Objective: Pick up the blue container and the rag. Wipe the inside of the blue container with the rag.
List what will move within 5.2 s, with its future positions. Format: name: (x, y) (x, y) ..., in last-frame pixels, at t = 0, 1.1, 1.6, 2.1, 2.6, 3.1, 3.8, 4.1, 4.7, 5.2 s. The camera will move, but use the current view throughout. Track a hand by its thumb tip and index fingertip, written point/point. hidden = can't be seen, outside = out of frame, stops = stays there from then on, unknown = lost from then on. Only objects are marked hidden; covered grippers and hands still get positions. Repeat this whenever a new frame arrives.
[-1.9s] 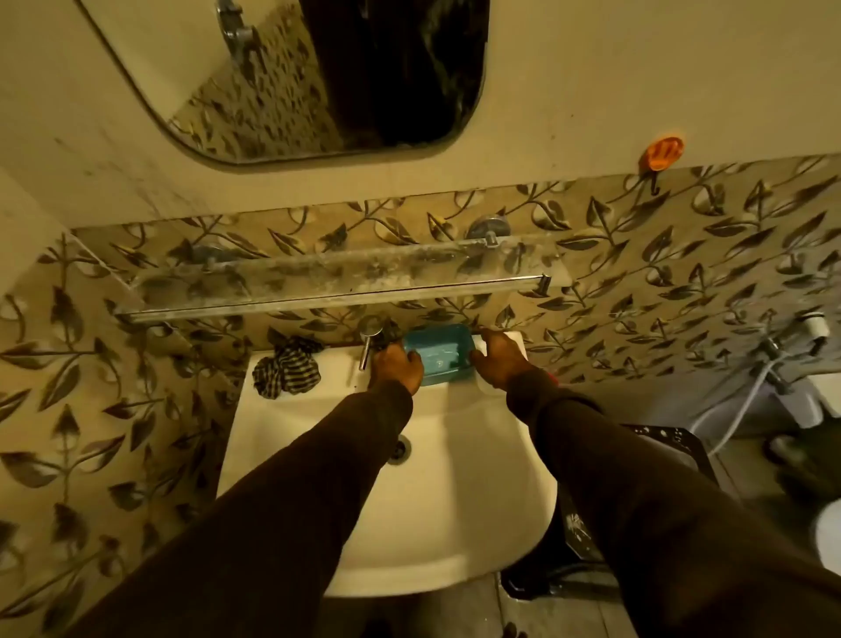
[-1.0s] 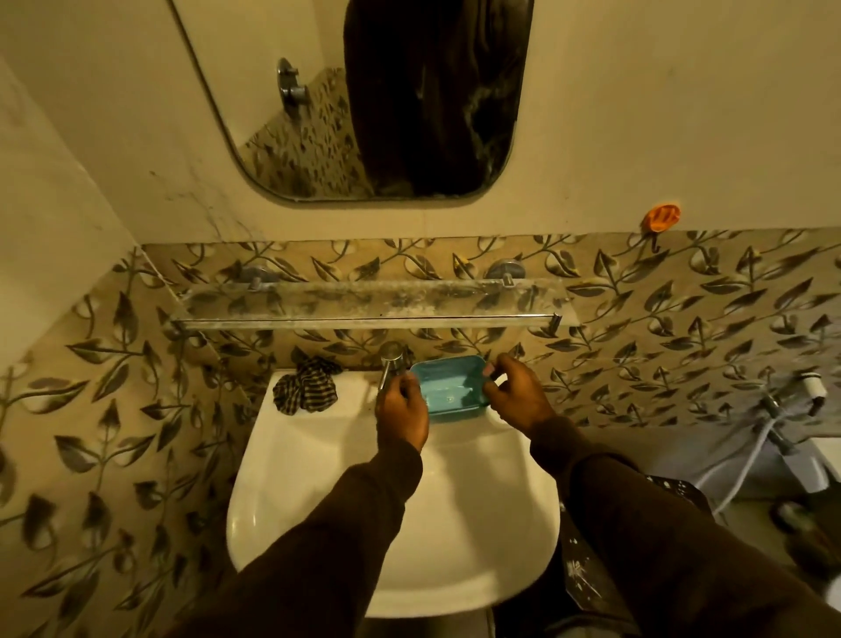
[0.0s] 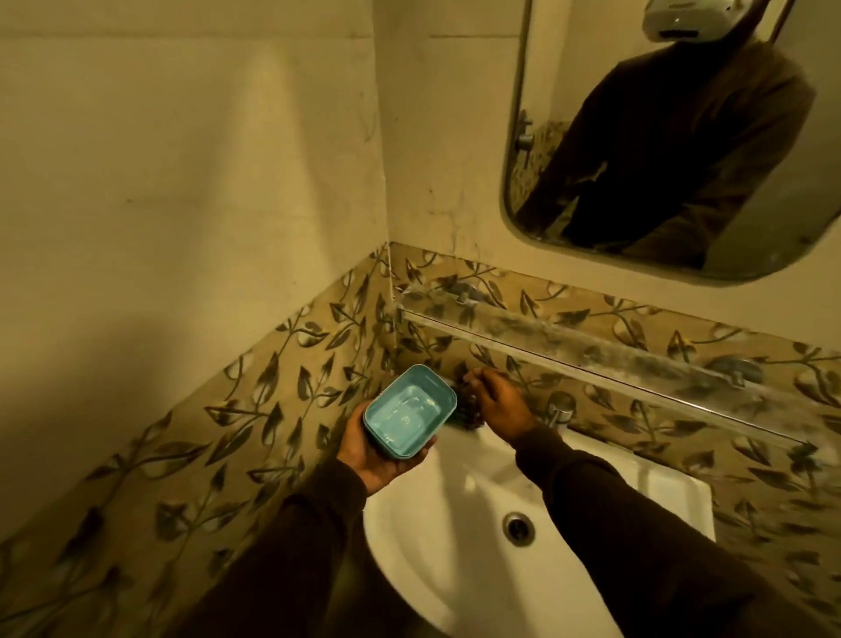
blue plastic container: (410, 412) (366, 402) (401, 363) (545, 361) (606, 373) (617, 378) (644, 377) (651, 362) (650, 374) (647, 366)
checkered rag: (467, 405) (446, 394) (456, 329) (534, 325) (565, 349) (560, 381) (615, 304) (578, 357) (620, 304) (603, 331)
left hand: (382, 403)/(416, 412) (332, 393)/(366, 393) (368, 358)/(409, 346) (539, 315)/(585, 326) (598, 332)/(649, 344) (595, 340)/(652, 366) (629, 332)/(683, 356) (636, 338)/(679, 357) (643, 327)/(683, 357) (639, 319)/(681, 343)
right hand: (470, 383)/(462, 384) (434, 392)/(443, 369) (462, 335)/(469, 309) (562, 350)/(559, 302) (618, 368)/(604, 337) (608, 411)/(598, 385) (664, 320)/(684, 301) (636, 381)/(637, 356) (680, 322)/(681, 295) (667, 356)/(663, 312)

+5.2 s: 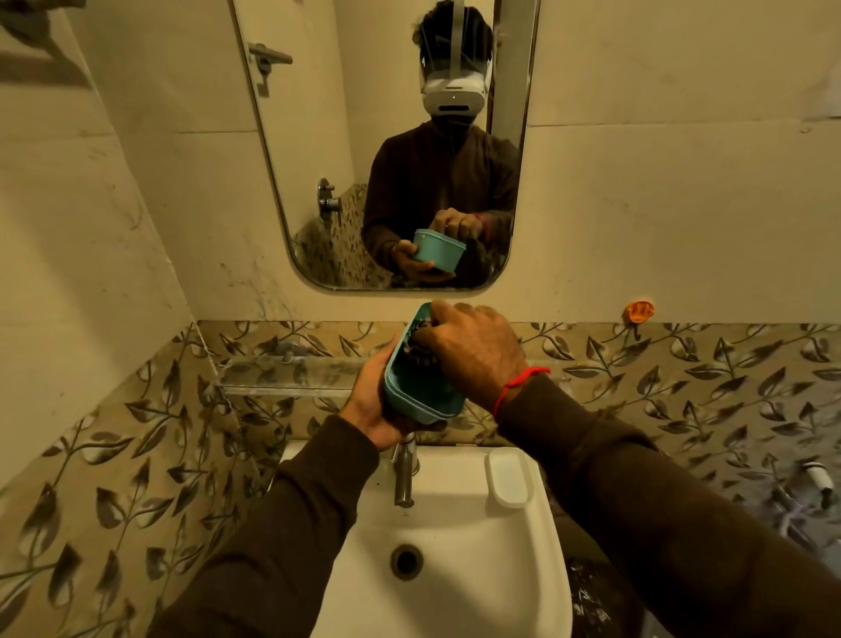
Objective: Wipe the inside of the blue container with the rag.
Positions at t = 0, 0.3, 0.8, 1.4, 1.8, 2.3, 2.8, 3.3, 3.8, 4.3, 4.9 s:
blue plastic container: (423, 371) (420, 365) (423, 363) (416, 358) (415, 331) (416, 356) (414, 354) (418, 360) (415, 364) (414, 377) (409, 361)
checkered rag: (420, 351) (411, 388) (404, 379) (428, 334) (397, 348) (407, 375) (398, 376) (408, 397) (428, 362) (431, 361) (394, 395)
left hand: (405, 336)/(443, 346) (393, 339)/(436, 345) (398, 337)/(443, 347) (391, 323)/(429, 332) (379, 310)/(427, 312) (387, 323)/(429, 334) (390, 314)/(417, 334) (407, 313)/(425, 340) (402, 320)/(424, 346) (408, 332)/(422, 349) (382, 328)/(384, 372)
right hand: (428, 360)/(418, 326) (424, 399)/(396, 379) (425, 403)/(389, 400) (419, 384)/(413, 334) (409, 364)/(388, 309) (435, 388)/(392, 365) (422, 403)/(383, 374) (437, 415)/(396, 380) (458, 387)/(423, 341) (441, 407)/(412, 354) (418, 411)/(388, 380)

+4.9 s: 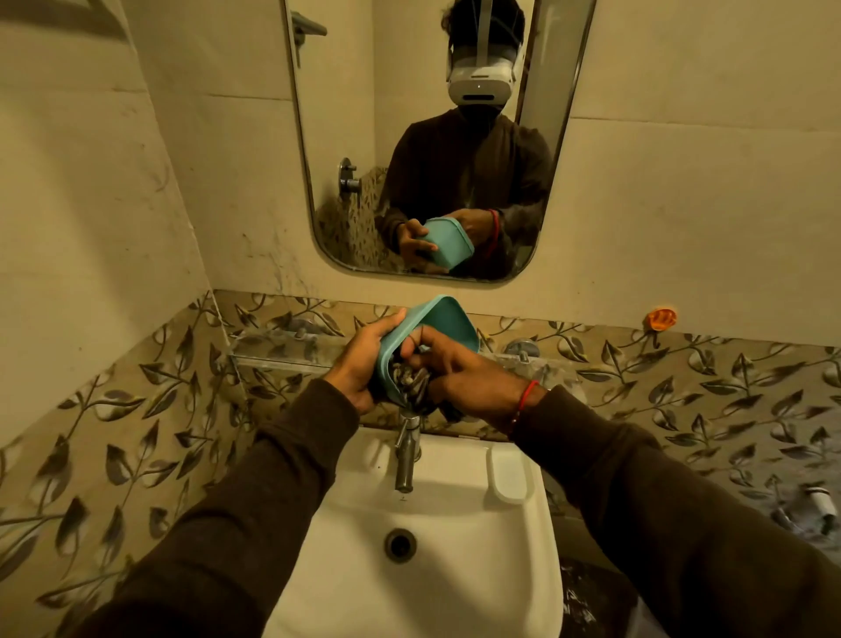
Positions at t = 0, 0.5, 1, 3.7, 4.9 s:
blue plastic container: (427, 347) (427, 335) (443, 346) hidden (427, 399)
checkered rag: (413, 380) (406, 375) (430, 359) (416, 369) (434, 398)
left hand: (403, 312)/(402, 356) (404, 308)/(438, 327) (417, 307)/(449, 337) unknown
right hand: (435, 398)/(408, 365) (413, 387)/(394, 358) (419, 426)/(408, 376) (383, 382)/(402, 338) (440, 424)/(422, 380)

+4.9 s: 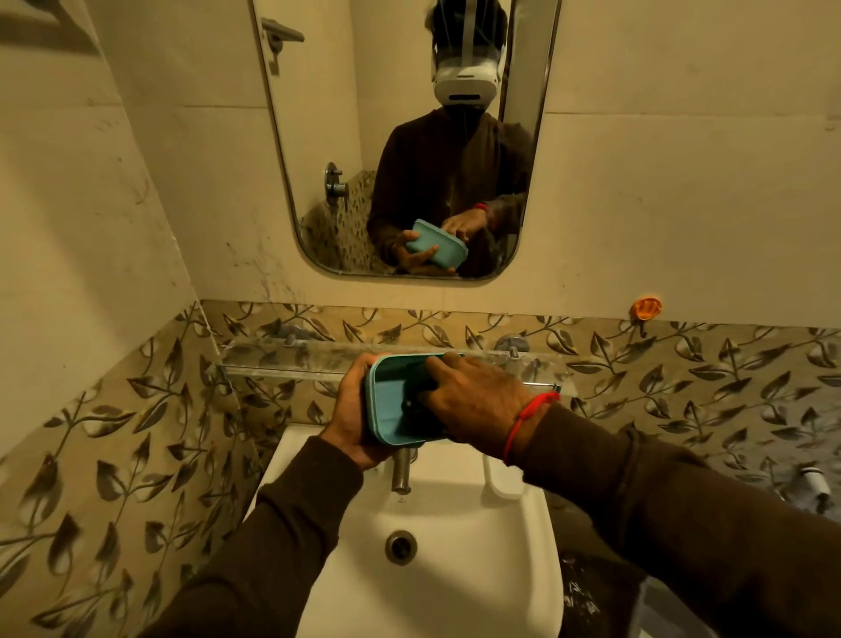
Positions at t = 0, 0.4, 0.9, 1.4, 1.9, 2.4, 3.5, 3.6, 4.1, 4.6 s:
blue plastic container: (414, 399) (421, 394) (408, 363) (395, 376) (423, 381) (424, 370) (432, 373) (425, 365) (425, 373) (421, 395)
checkered rag: (420, 397) (416, 408) (387, 407) (398, 365) (387, 395) (406, 387) (419, 373) (441, 343) (426, 367) (422, 407)
left hand: (390, 353)/(430, 366) (396, 351)/(441, 355) (360, 338)/(422, 343) (371, 345)/(409, 346) (369, 356)/(421, 360) (378, 338)/(438, 345) (366, 319)/(444, 350) (362, 321)/(439, 336) (369, 317)/(435, 331) (409, 344)/(447, 364)
right hand: (428, 423)/(408, 380) (417, 422)/(401, 387) (406, 381)/(376, 382) (406, 331)/(411, 324) (366, 392)/(364, 373) (387, 367)/(391, 350) (395, 397)/(405, 342) (404, 363)/(429, 319) (423, 372)/(411, 351) (431, 408)/(398, 368)

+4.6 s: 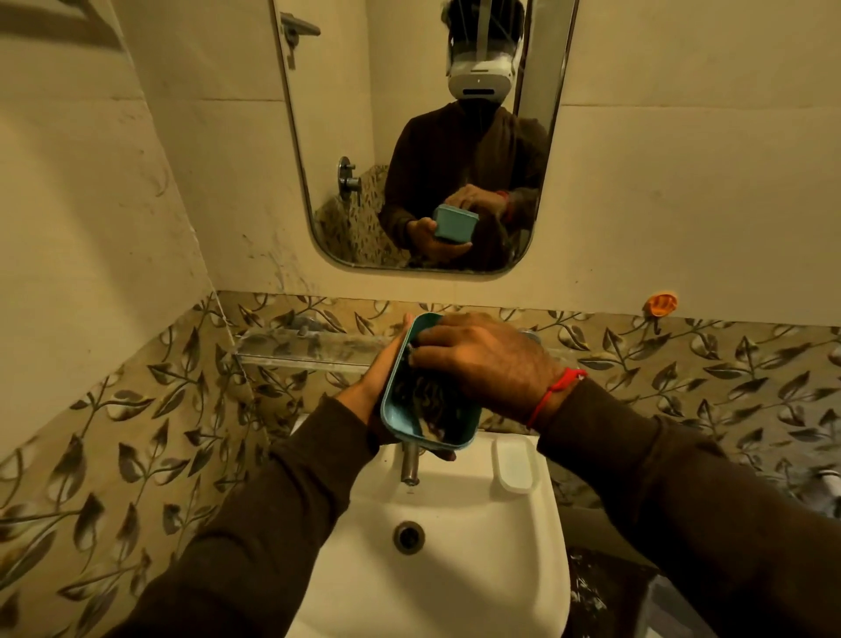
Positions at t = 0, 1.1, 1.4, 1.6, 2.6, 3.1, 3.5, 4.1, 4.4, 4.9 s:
blue plastic container: (432, 385) (427, 362) (412, 367) (413, 371) (416, 369) (420, 369) (438, 388) (420, 368) (414, 370) (408, 335)
checkered rag: (434, 397) (417, 394) (419, 351) (420, 353) (414, 393) (408, 369) (429, 394) (415, 398) (407, 400) (431, 362)
left hand: (420, 335)/(458, 356) (402, 319)/(451, 338) (371, 331)/(430, 343) (369, 322)/(433, 327) (380, 318)/(439, 332) (376, 325)/(440, 334) (396, 324)/(453, 343) (383, 317)/(435, 329) (373, 327)/(428, 336) (395, 338)/(431, 337)
right hand: (442, 398)/(410, 358) (431, 368)/(417, 368) (452, 307)/(439, 305) (421, 331)/(424, 298) (413, 373)/(404, 340) (406, 356)/(392, 327) (437, 372)/(424, 350) (418, 412)/(411, 377) (423, 403)/(405, 389) (438, 337)/(419, 302)

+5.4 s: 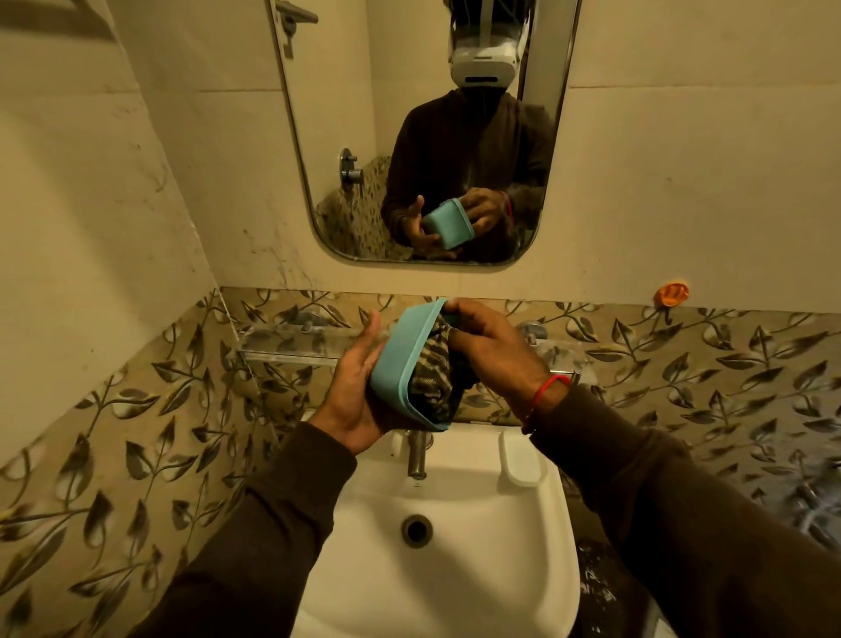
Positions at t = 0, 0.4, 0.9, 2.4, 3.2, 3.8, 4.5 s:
blue plastic container: (415, 364) (433, 378) (427, 380) (430, 391) (430, 393) (452, 403) (436, 427)
checkered rag: (438, 370) (425, 382) (400, 415) (425, 353) (429, 345) (420, 341) (413, 379)
left hand: (383, 318)/(434, 340) (401, 334)/(450, 349) (397, 359)/(440, 370) (398, 345)/(442, 355) (389, 358)/(411, 350) (422, 380)/(423, 361) (413, 389)/(422, 346)
right hand: (452, 336)/(426, 311) (425, 347)/(415, 316) (392, 411)/(384, 395) (423, 346)/(426, 299) (435, 337)/(426, 317) (421, 354)/(411, 332) (420, 382)/(407, 357)

